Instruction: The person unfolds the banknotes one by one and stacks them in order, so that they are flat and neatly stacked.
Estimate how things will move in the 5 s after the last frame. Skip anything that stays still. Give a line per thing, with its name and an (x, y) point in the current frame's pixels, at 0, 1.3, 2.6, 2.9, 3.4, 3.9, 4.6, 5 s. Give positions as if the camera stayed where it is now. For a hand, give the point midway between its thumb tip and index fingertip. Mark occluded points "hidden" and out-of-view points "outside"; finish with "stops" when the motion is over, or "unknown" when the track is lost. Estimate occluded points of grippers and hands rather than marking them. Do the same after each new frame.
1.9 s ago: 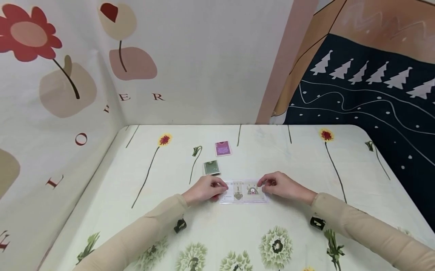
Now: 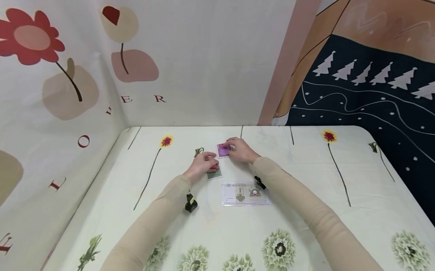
purple banknote: (224, 151) (227, 154) (230, 153) (233, 154) (234, 154) (236, 155) (239, 157) (241, 162)
left hand: (211, 159) (212, 154) (217, 150) (220, 149) (226, 149) (225, 150) (217, 155) (216, 160)
right hand: (220, 149) (225, 151) (230, 152) (229, 154) (228, 155) (234, 155) (248, 157) (252, 160)

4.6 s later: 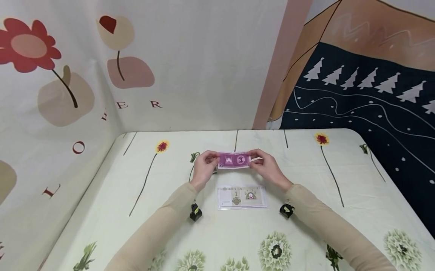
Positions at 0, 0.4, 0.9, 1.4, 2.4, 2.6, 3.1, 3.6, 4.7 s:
purple banknote: (234, 160) (236, 165) (238, 171) (240, 180) (242, 194) (241, 195) (242, 195) (242, 196) (238, 196)
left hand: (213, 159) (212, 164) (214, 172) (216, 180) (217, 192) (218, 193) (219, 193) (219, 195) (194, 172)
right hand: (243, 160) (247, 163) (250, 169) (252, 177) (254, 193) (253, 193) (252, 193) (251, 194) (219, 175)

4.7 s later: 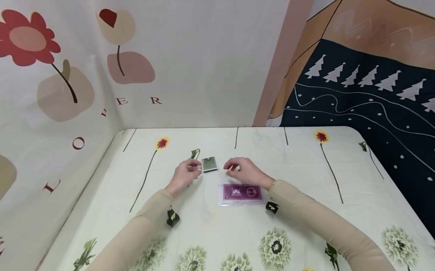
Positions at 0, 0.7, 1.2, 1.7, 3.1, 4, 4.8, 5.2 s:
gray-green banknote: (209, 164) (209, 164) (209, 162) (211, 157) (222, 159) (225, 163) (227, 159) (230, 159)
left hand: (194, 169) (196, 161) (202, 160) (203, 155) (215, 155) (216, 155) (207, 155) (208, 157)
right hand: (220, 172) (208, 162) (208, 162) (208, 160) (218, 160) (222, 162) (236, 154) (239, 157)

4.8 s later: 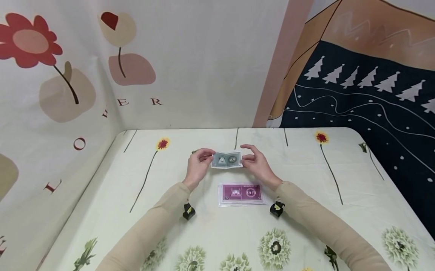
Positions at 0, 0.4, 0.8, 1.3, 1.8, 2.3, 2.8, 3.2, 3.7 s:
gray-green banknote: (227, 160) (230, 160) (232, 161) (234, 165) (237, 167) (240, 176) (242, 184) (242, 191) (242, 192)
left hand: (207, 156) (208, 158) (209, 159) (211, 163) (214, 165) (217, 173) (219, 181) (220, 188) (219, 191)
right hand: (235, 154) (239, 157) (243, 158) (245, 163) (248, 165) (251, 173) (254, 181) (253, 190) (251, 190)

